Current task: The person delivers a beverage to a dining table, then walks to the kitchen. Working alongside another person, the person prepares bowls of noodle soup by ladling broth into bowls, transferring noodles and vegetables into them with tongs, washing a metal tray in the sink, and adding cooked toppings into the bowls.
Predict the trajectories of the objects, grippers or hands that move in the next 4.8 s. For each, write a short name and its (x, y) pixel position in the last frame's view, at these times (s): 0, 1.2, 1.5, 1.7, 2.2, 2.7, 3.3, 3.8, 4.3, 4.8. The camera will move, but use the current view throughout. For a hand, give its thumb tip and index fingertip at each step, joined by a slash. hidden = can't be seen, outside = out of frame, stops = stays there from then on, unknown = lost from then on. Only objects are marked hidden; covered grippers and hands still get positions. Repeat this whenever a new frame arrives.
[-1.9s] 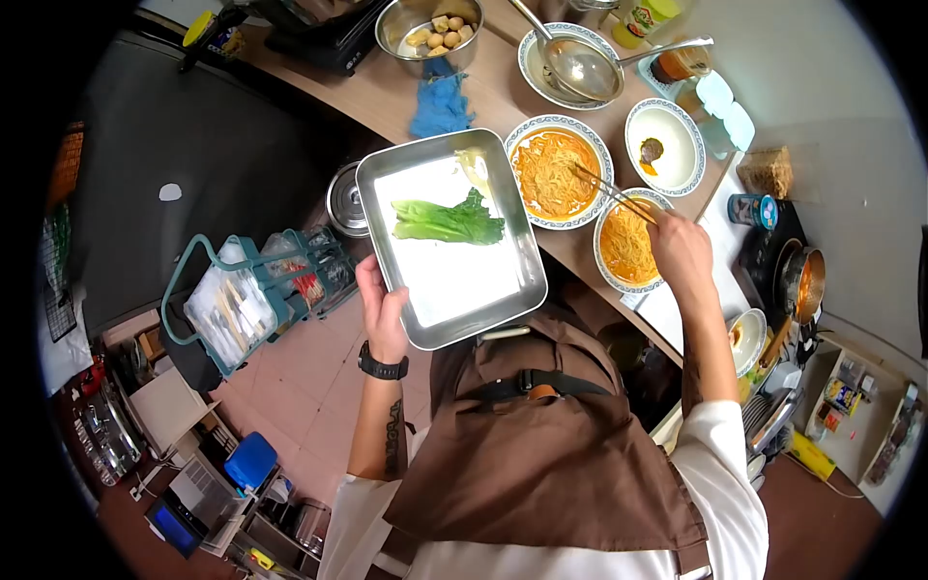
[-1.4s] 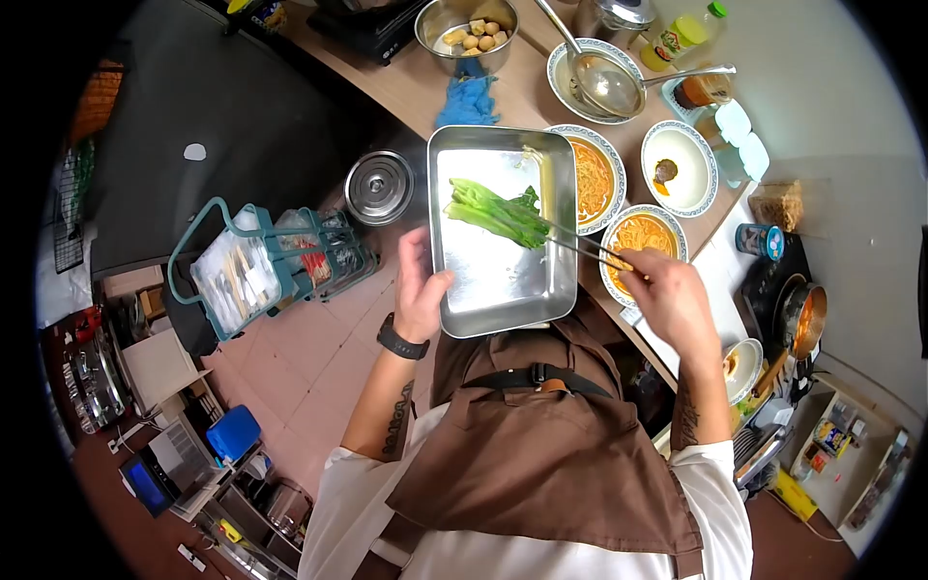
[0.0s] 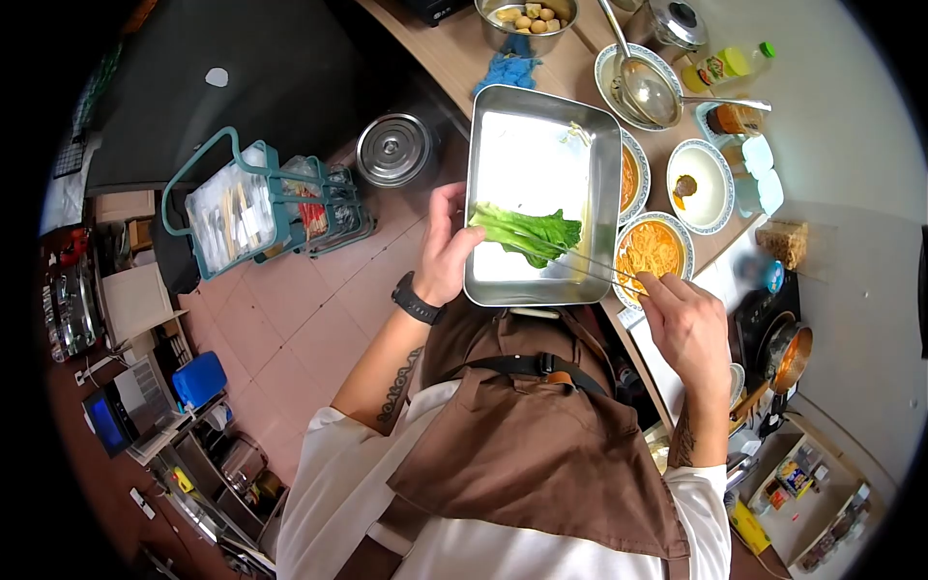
rectangular metal tray: (542, 197) (527, 188) (514, 183) (510, 178) (456, 169) (472, 169) (551, 189) (548, 186) (564, 196) (620, 228)
metal tongs: (597, 270) (586, 260) (604, 255) (625, 242) (655, 225) (618, 236) (604, 262) (705, 311) (682, 332) (681, 347)
green lettuce leaf: (526, 228) (513, 221) (519, 223) (554, 200) (606, 184) (583, 194) (613, 211) stops
green lettuce leaf: (523, 242) (514, 238) (517, 235) (511, 220) (468, 216) (476, 220) (523, 239) (667, 265) (638, 282) (646, 290)
left hand: (478, 228)/(469, 187) (463, 215)/(454, 178) (451, 211)/(444, 176) (449, 207)/(440, 172) (396, 200)/(389, 172) (409, 196)/(403, 167) (482, 202)/(480, 160) (483, 196)/(479, 159) (501, 204)/(499, 171) (570, 215)/(568, 179)
right hand: (651, 303)/(648, 282) (633, 288)/(630, 270) (664, 289)/(661, 277) (680, 288)/(681, 273) (693, 264)/(691, 257) (648, 271)/(650, 265) (657, 292)/(656, 282) (739, 355)/(741, 346) (708, 365)/(707, 360) (692, 389)/(695, 382)

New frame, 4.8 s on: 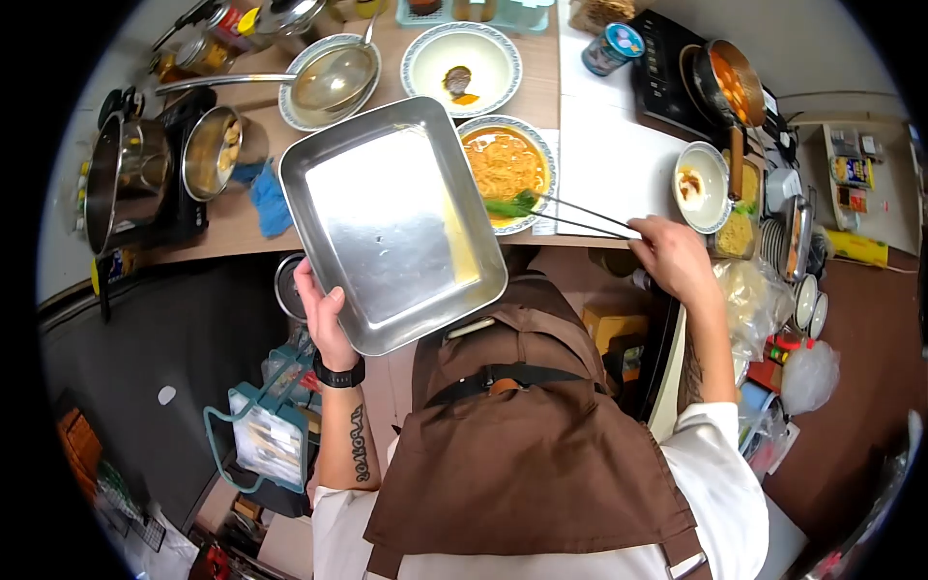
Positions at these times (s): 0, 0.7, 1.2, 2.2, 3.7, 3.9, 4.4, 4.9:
rectangular metal tray: (392, 225) (625, 194) (644, 231) (560, 579) outside stops
metal tongs: (586, 219) (738, 231) (746, 295) outside outside outside stops
left hand: (332, 288)/(321, 253) (595, 218)/(578, 197) (615, 259)/(596, 224) (572, 578)/(577, 573) outside outside outside outside
right hand: (638, 242)/(637, 230) (763, 271)/(763, 252) (753, 332)/(755, 316) outside outside stops

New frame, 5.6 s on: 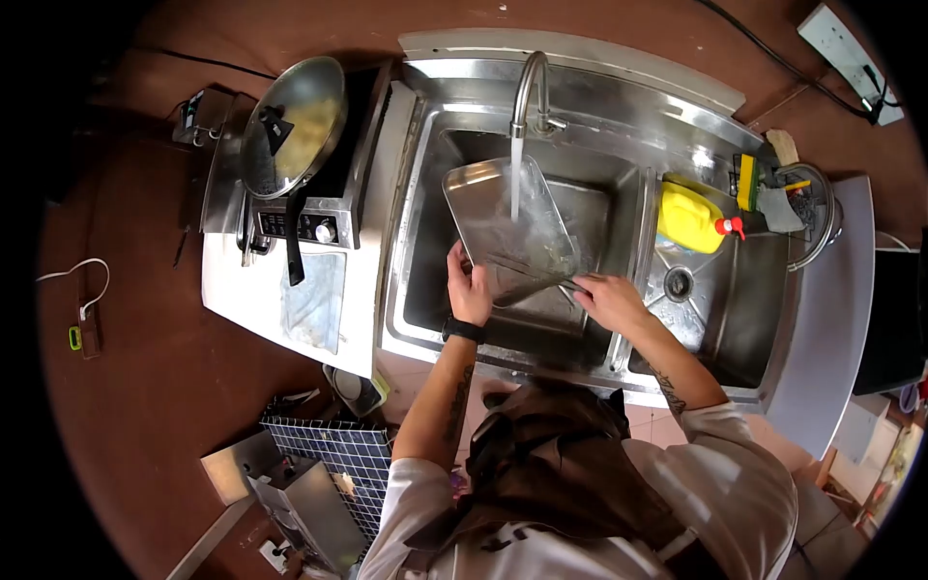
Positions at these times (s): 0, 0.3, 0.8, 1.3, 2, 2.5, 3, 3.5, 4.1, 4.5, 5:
rectangular metal tray: (510, 228) (503, 217) (455, 203) (490, 209) (508, 203) (427, 198) (483, 324) (383, 475) (387, 550) (387, 550) hidden
metal tongs: (536, 275) (554, 256) (547, 180) (521, 249) (563, 226) (536, 256) (508, 288) (478, 321) (466, 575) outside outside
left hand: (476, 267)/(464, 242) (482, 254)/(460, 227) (420, 260)/(407, 220) (464, 247)/(450, 226) (484, 239)/(471, 218) (403, 273)/(382, 231) (439, 328)/(442, 313) (401, 504)/(396, 508) outside/(425, 576) (598, 579)/(605, 575) outside
right hand: (578, 295)/(579, 283) (592, 280)/(594, 266) (571, 196)/(573, 183) (563, 265)/(562, 256) (587, 248)/(593, 239) (548, 172)/(546, 158) (586, 173)/(589, 163) (509, 346)/(514, 342) (395, 554)/(393, 547) outside outside

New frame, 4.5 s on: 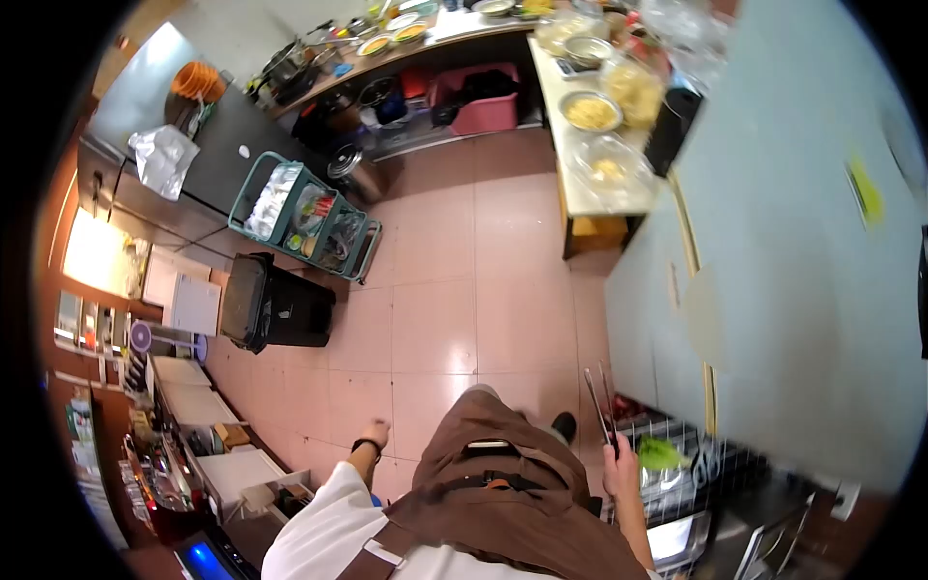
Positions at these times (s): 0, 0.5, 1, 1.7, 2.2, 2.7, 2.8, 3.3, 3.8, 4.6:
metal tongs: (602, 409) (496, 150) (485, 39) (456, 10) (450, 3) (451, 4) (452, 4) (460, 1) outside outside
green lettuce leaf: hidden (407, 36) (407, 36) (407, 36) (404, 35) (400, 37) (400, 38) (398, 33) (414, 9) hidden
large patterned bowl of noodle soup: (410, 33) (410, 33) (410, 33) (410, 33) (409, 33) (410, 36) (410, 36) (408, 33) (425, 11) hidden
left hand: (390, 425)/(384, 422) (403, 216)/(399, 217) (411, 41)/(411, 48) (393, 34)/(401, 40) (406, 31)/(403, 35) (391, 36)/(396, 38) (399, 36)/(399, 40) (407, 31)/(401, 35) (415, 8)/(417, 12) unknown
right hand: (610, 444)/(614, 433) (503, 170)/(511, 173) (489, 44)/(495, 47) (460, 8)/(465, 10) outside/(461, 0) outside/(461, 1) outside/(462, 1) outside outside outside

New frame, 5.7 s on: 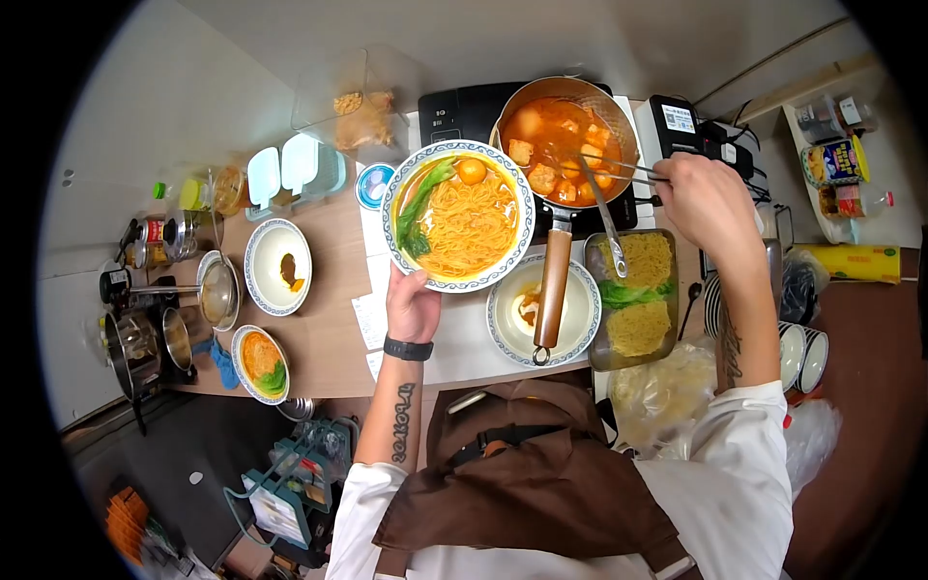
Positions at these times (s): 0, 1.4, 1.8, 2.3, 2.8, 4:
metal tongs: (615, 170) (582, 198) (584, 137) (604, 146) (562, 212) (560, 235)
round fish ball: hidden (517, 193) (507, 198) (498, 194) (494, 187) (496, 182)
tofu puff: (528, 122) (528, 122) (528, 123) (531, 128) (492, 218) (503, 205)
tofu puff: (519, 151) (519, 151) (519, 151) (519, 151) (519, 151) (480, 233)
right hand: (670, 185)/(670, 183) (657, 216)/(654, 199) (634, 157)/(640, 156) (675, 175)/(672, 168) (637, 228)/(634, 219) (631, 249)/(624, 233)

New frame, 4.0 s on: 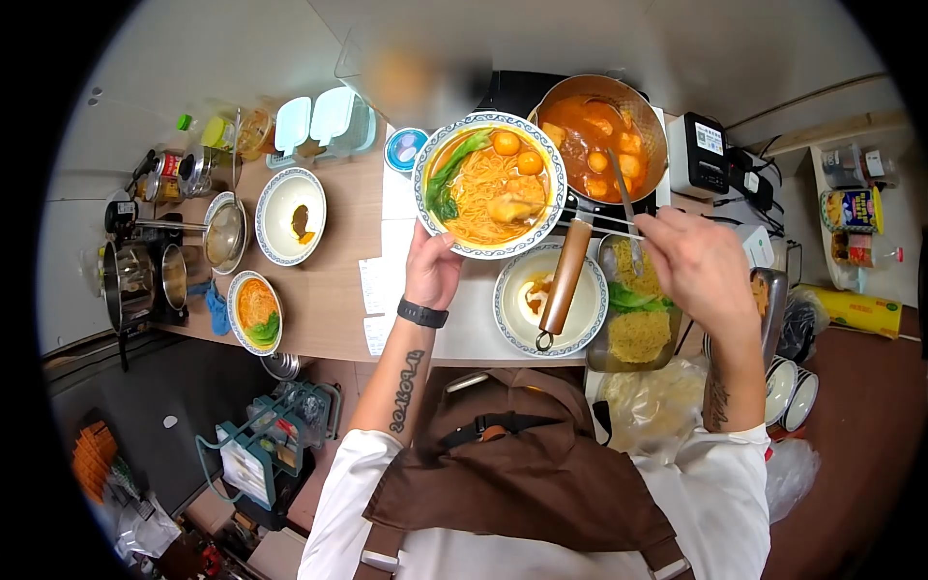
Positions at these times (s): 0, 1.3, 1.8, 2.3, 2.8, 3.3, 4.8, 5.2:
metal tongs: (587, 220) (600, 150) (572, 216) (570, 243) (635, 177) (504, 246) (658, 402) (725, 360)
green lettuce leaf: (448, 174) (434, 197) (442, 184) (443, 187) (440, 194) (435, 201) (388, 331) (401, 355)
large patterned bowl of noodle soup: (490, 184) (485, 191) (485, 190) (487, 195) (485, 202) (478, 213) (424, 360) (435, 379)
round fish ball: (506, 142) (501, 146) (498, 146) (502, 151) (500, 159) (492, 168) (444, 322) (448, 337)
round fish ball: (529, 162) (522, 163) (523, 164) (526, 170) (524, 178) (517, 187) (464, 344) (469, 353)
tofu puff: (528, 190) (519, 194) (525, 192) (528, 197) (524, 206) (523, 213) (457, 355) (460, 364)
tofu puff: (506, 209) (502, 221) (507, 224) (511, 226) (506, 232) (507, 240) (434, 370) (440, 384)
tofu puff: (552, 135) (553, 134) (485, 204) (475, 232) (471, 239) (469, 249) (405, 378) (419, 398)
small curry-coated topping piece: hidden hidden hidden (582, 181) (578, 166) (431, 240) (382, 363) (395, 391)
left hand: (450, 233)/(443, 195) (445, 239)/(435, 199) (448, 240)/(437, 200) (448, 246)/(439, 205) (445, 253)/(434, 212) (439, 264)/(429, 225) (380, 403)/(384, 360) (403, 433)/(399, 387)
right hand: (654, 246)/(650, 229) (651, 179)/(651, 169) (643, 245)/(639, 224) (637, 262)/(635, 245) (704, 192)/(699, 191) (588, 264)/(589, 252) (673, 456)/(684, 439) (737, 412)/(743, 397)

